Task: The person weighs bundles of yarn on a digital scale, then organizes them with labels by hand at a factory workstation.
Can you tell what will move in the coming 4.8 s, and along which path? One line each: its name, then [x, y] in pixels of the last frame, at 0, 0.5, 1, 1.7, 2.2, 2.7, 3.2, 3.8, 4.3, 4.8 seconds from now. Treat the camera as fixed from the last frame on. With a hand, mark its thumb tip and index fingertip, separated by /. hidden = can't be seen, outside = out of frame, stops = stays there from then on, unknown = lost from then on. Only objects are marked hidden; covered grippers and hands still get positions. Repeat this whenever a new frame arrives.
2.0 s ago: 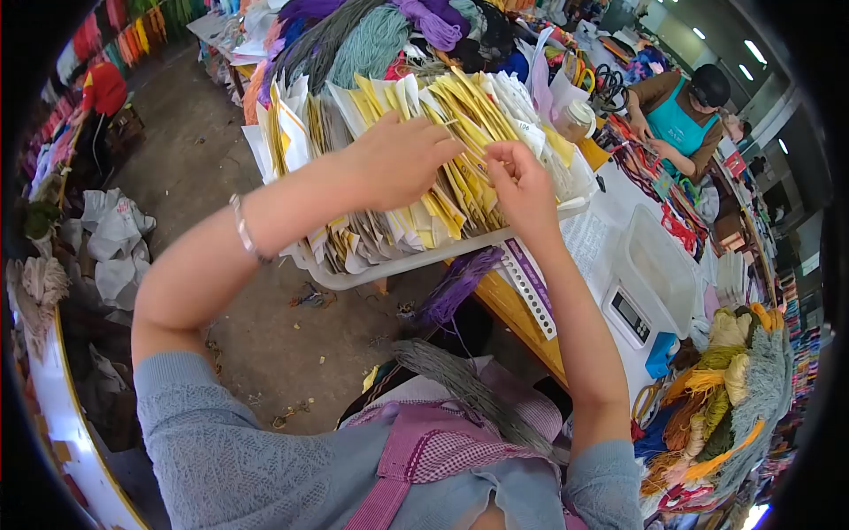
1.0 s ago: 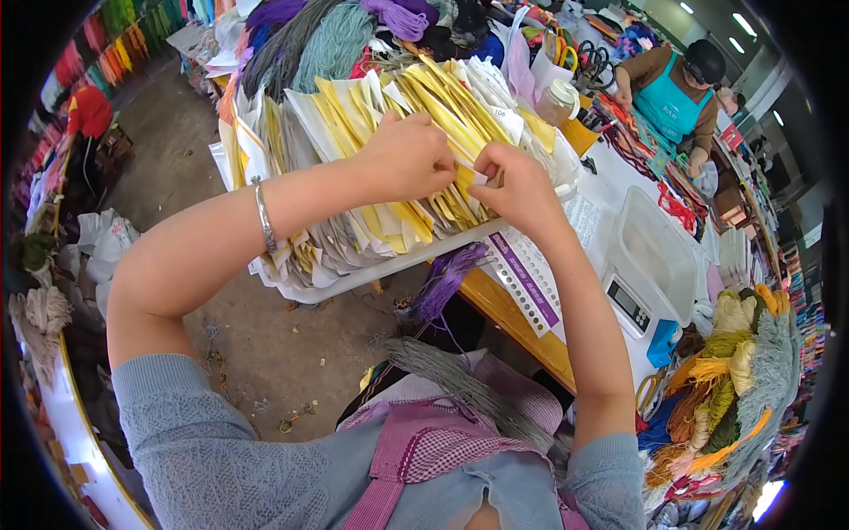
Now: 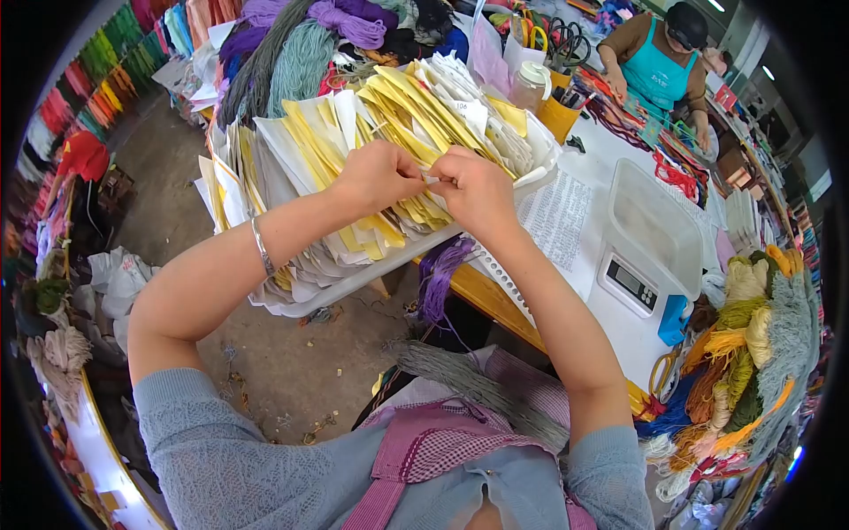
small yellow sticker label: [428, 178] [425, 180] [422, 181] [503, 301] [621, 403] [627, 396] stops
large grey-green yarn hank: [478, 388] [478, 388] [478, 388] [478, 388] [478, 388] [518, 416] [521, 380] [530, 372] [540, 363] [450, 369]
left hand: [418, 187]/[414, 187] [411, 188]/[407, 188] [413, 189]/[407, 187] [493, 319]/[495, 315] [585, 428]/[584, 422] [468, 395]/[482, 377] [494, 375]/[503, 357] [372, 303]/[377, 289] [462, 429]/[466, 411] [361, 294]/[446, 246]
right hand: [436, 186]/[437, 180] [436, 188]/[439, 182] [429, 189]/[436, 183] [520, 305]/[512, 250] [628, 408]/[626, 407] [633, 400]/[647, 413] [539, 407]/[539, 402] [590, 395]/[577, 402] [592, 380]/[568, 391] [509, 415]/[507, 394]

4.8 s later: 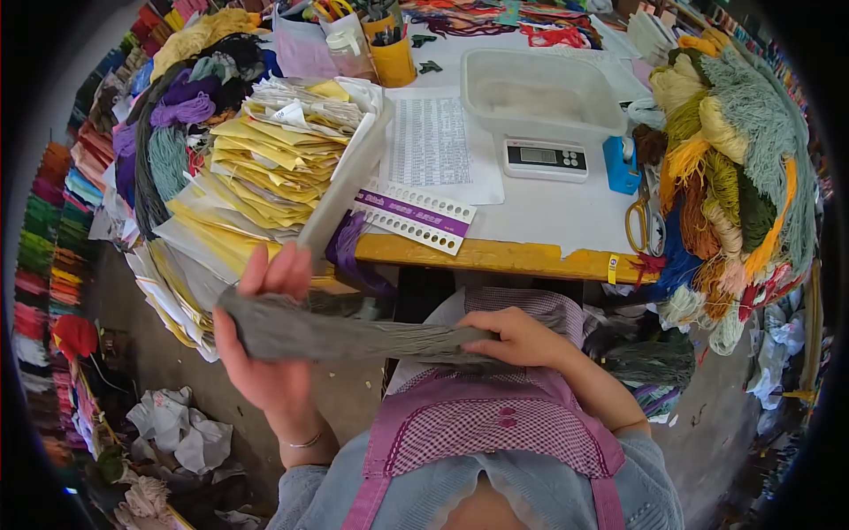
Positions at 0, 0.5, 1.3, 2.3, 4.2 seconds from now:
large grey-green yarn hank: [358, 338] [385, 295] [396, 282] [428, 271] [331, 394]
left hand: [208, 316]/[258, 246] [216, 285]/[228, 230] [475, 294]/[443, 223] [434, 266]/[446, 250] [298, 365]/[301, 382]
right hand: [470, 352]/[458, 333] [549, 265]/[532, 257] [443, 324]/[437, 279] [470, 260]/[461, 250] outside

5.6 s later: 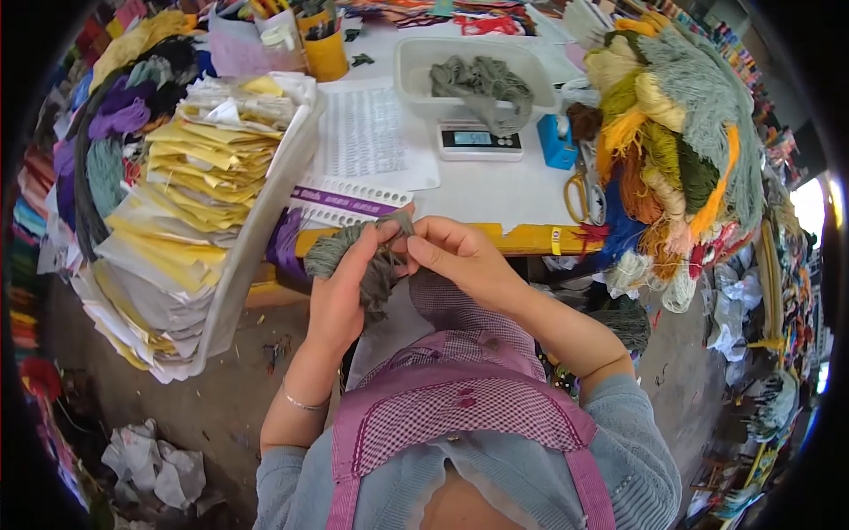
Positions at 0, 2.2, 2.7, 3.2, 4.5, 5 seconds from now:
large grey-green yarn hank: [352, 262] [307, 406] [305, 346] [321, 298] [389, 177] [388, 181]
left hand: [363, 229]/[395, 223] [289, 400]/[290, 412] [288, 344]/[291, 367] [332, 285]/[342, 316] [459, 131]/[470, 137] [458, 137]/[468, 139]
right hand: [413, 248]/[400, 251] outside [522, 178]/[530, 132] [510, 209]/[519, 169] [495, 140]/[476, 141] [488, 141]/[472, 141]

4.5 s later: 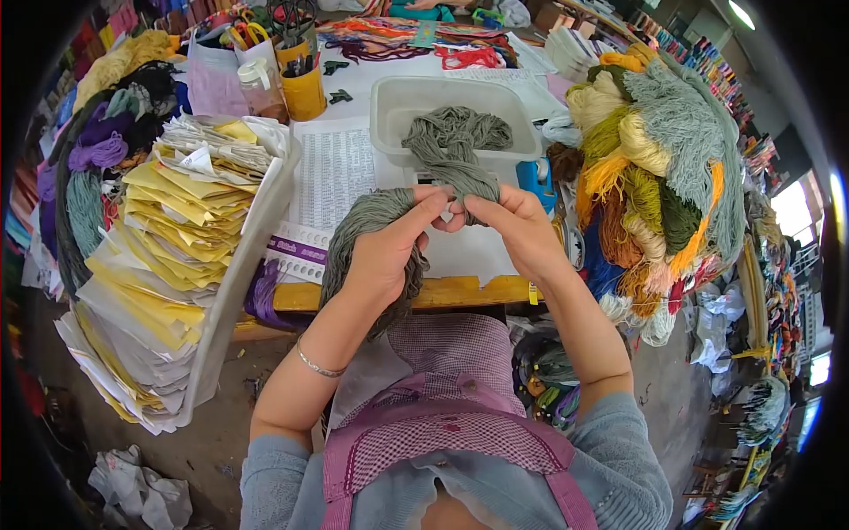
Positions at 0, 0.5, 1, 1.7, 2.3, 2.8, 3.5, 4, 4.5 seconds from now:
small yellow sticker label: [533, 293] [533, 293] [533, 293] [533, 293] [533, 293] [534, 288] [429, 349] [416, 329] [414, 342]
large grey-green yarn hank: [365, 245] [364, 249] [359, 252] [263, 437] [309, 418] [409, 362] [364, 361] [348, 341] [341, 333]
small grey-green yarn bundle: [455, 146] [459, 148] [458, 148] [495, 108] [453, 415] [469, 367] [448, 380] [428, 362] [419, 362]
left hand: [436, 198]/[447, 200] [435, 203]/[445, 202] [421, 201]/[426, 199] [212, 455]/[221, 461] [376, 401]/[348, 327] [447, 378]/[451, 314] [427, 371]/[430, 290] [403, 360]/[415, 290] [403, 351]/[405, 281]
right hand: [473, 205]/[454, 204] [466, 206]/[450, 205] [455, 191]/[443, 187] outside [409, 418]/[432, 402] [544, 292]/[553, 280] [432, 344]/[435, 338] [422, 339]/[439, 314] [426, 351]/[425, 335]

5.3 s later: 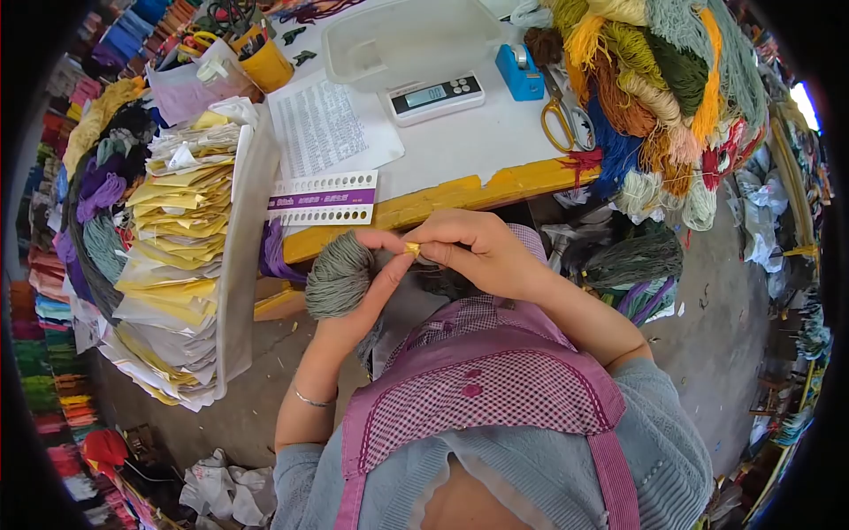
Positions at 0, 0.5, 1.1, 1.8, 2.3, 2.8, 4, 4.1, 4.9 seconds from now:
small yellow sticker label: [413, 249] hidden hidden hidden [462, 273] [466, 233] [450, 249] [450, 246] [460, 248]
large grey-green yarn hank: [341, 278] [384, 260] [403, 260] [350, 295] [377, 261] [381, 255] [373, 264] [376, 264] [379, 282]
small grey-green yarn bundle: [438, 272] [547, 244] [651, 248] [665, 259] [491, 294] [503, 268] [485, 267] [487, 266] [494, 270]
left hand: [411, 263]/[402, 234] [434, 268]/[432, 210] [441, 263]/[447, 242] [348, 291]/[362, 292] [441, 247]/[457, 223] [455, 239]/[465, 225] [441, 260]/[441, 247] [439, 258]/[439, 246] [454, 257]/[454, 247]
right hand: [424, 255]/[413, 246] [651, 225]/[626, 236] [804, 219]/[793, 217] [758, 217]/[743, 217] [495, 240]/[461, 274] [498, 216]/[460, 227] [463, 247]/[450, 260] [465, 242]/[452, 256] [476, 243]/[475, 262]

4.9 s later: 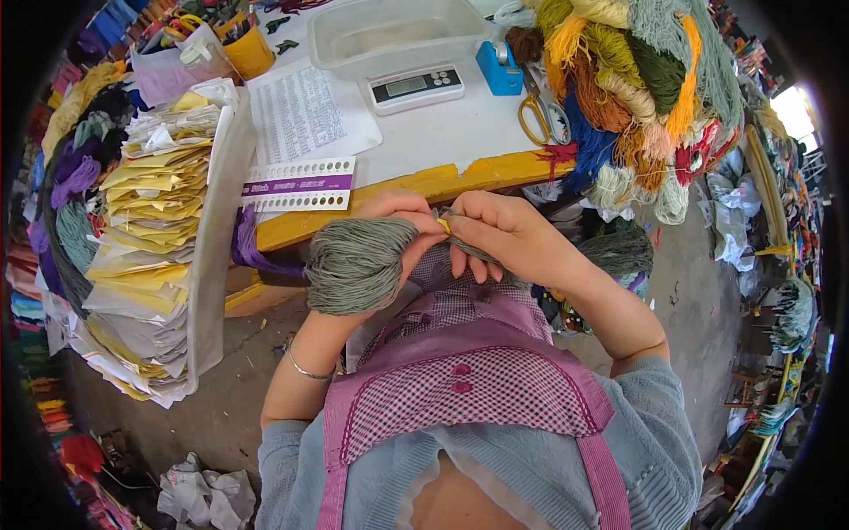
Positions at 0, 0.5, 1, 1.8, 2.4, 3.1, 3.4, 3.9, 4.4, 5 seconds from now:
small yellow sticker label: [443, 225] [431, 229] [430, 225] [412, 225] [443, 259] [448, 228] [445, 235] [445, 233] [441, 231] hidden
large grey-green yarn hank: [358, 262] [358, 279] [343, 268] [344, 273] [364, 232] [355, 225] [356, 225] [360, 230] [366, 232] [380, 238]
small grey-green yarn bundle: [475, 252] [467, 247] [459, 241] [448, 252] [474, 251] [485, 254] [485, 257] [480, 258] [477, 261] [597, 242]
left hand: [435, 238]/[436, 227] [412, 246]/[423, 237] [415, 236]/[416, 222] [397, 240]/[399, 234] [431, 219]/[448, 226] [434, 237]/[419, 233] [430, 233]/[417, 231] [432, 250]/[411, 244] [439, 249]/[417, 241] [398, 204]/[399, 235]
right hand: [457, 224]/[455, 243] [447, 217]/[441, 236] [439, 233]/[447, 236] [428, 214]/[423, 237] [454, 264]/[459, 259] [462, 217]/[462, 239] [458, 225]/[454, 244] [459, 231]/[446, 233] [455, 230]/[446, 235] [664, 211]/[657, 217]

